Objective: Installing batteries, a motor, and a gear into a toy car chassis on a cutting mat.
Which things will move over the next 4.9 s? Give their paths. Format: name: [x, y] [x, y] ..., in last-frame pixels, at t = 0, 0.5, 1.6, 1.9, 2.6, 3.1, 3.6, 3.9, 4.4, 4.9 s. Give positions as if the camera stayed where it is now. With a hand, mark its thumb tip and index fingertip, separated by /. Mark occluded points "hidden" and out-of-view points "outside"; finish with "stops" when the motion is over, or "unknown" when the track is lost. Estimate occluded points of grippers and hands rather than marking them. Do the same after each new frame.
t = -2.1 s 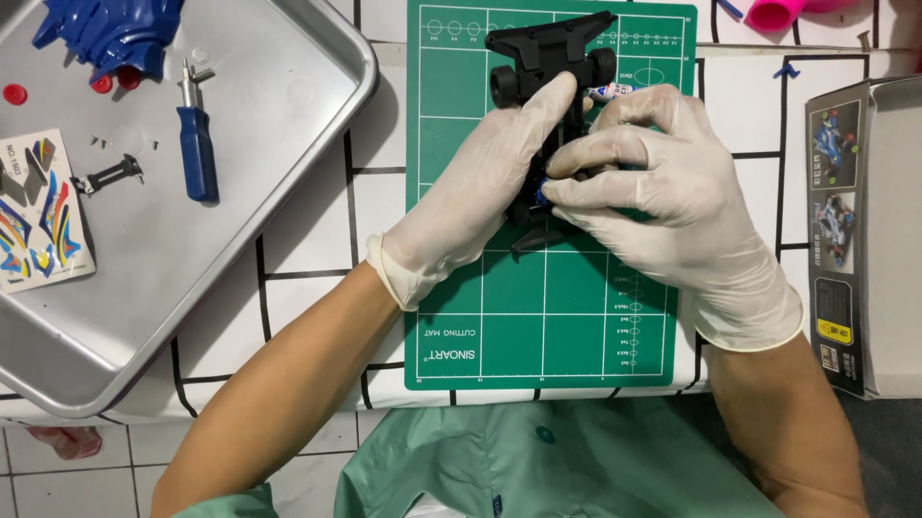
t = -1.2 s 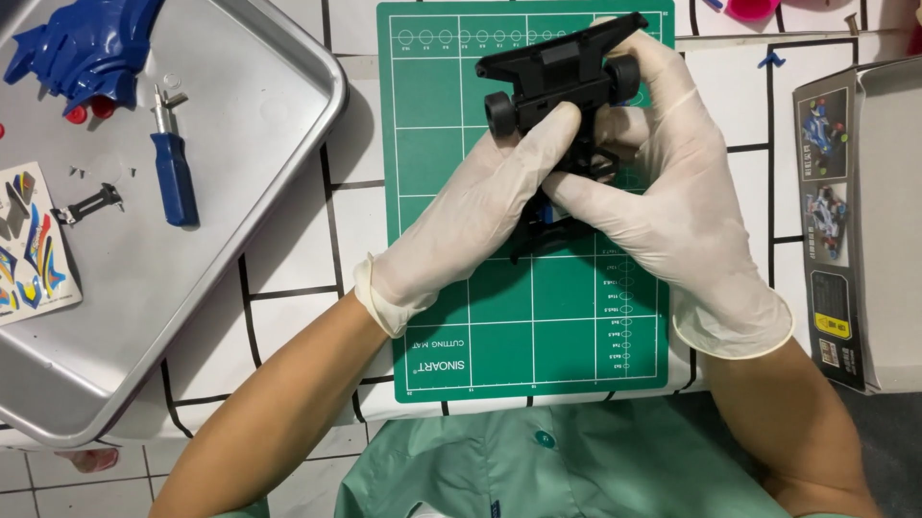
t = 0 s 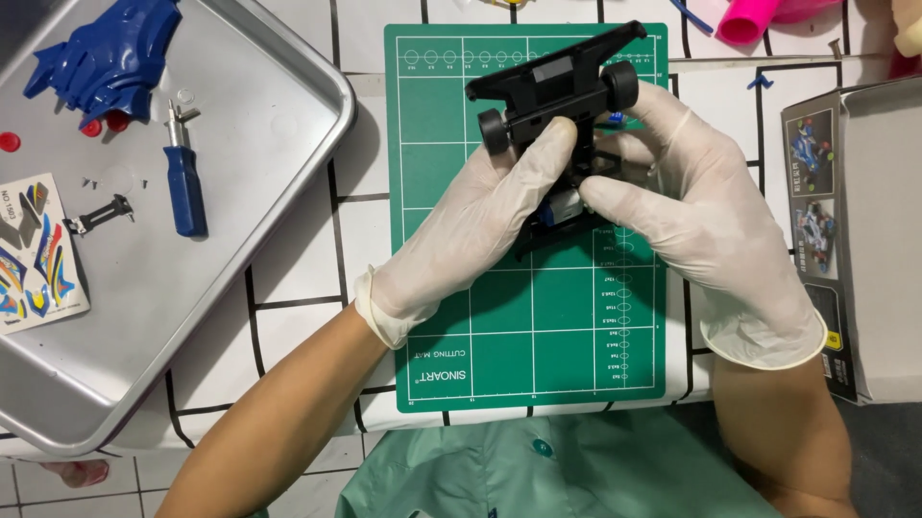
black toy car chassis: [565, 141] [540, 134] [539, 146] [546, 147] [553, 151] [546, 150] [538, 145] [539, 142] [545, 143] [545, 157]
left hand: [568, 130]/[613, 103] [535, 102]/[580, 46] [545, 140]/[585, 66] [554, 144]/[606, 98] [567, 159]/[616, 126] [553, 181]/[577, 180] [542, 180]/[542, 190] [540, 175]/[527, 188] [553, 183]/[549, 189] [569, 227]/[588, 159]
right hand: [583, 185]/[578, 79] [548, 204]/[551, 166] [560, 210]/[558, 184] [562, 208]/[559, 182] [565, 218]/[572, 184] [558, 216]/[572, 185] [557, 205]/[556, 187] [555, 197]/[555, 183] [561, 200]/[603, 166] [609, 180]/[607, 73]

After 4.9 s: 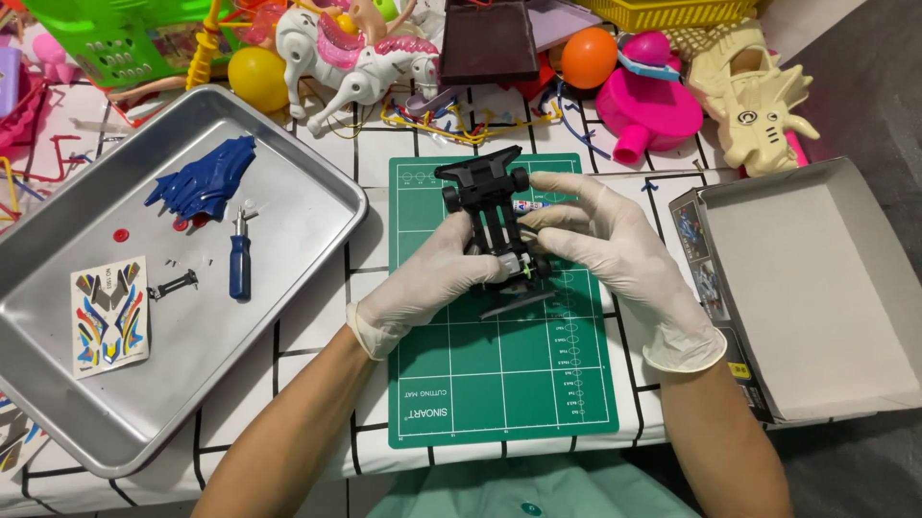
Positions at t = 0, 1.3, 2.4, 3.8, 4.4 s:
black toy car chassis: [497, 230] [464, 183] [547, 249] [522, 228] [522, 224]
blue and white AA battery: [527, 206] [527, 206] [613, 189] [539, 222] [527, 223]
left hand: [517, 276]/[528, 232] [508, 230]/[484, 189] [570, 305]/[550, 231] [545, 285]/[525, 226] [549, 280]/[525, 207]
right hand: [539, 242]/[532, 178] [576, 189]/[576, 153] [610, 190]/[632, 146] [546, 235]/[550, 246] [551, 229]/[537, 229]

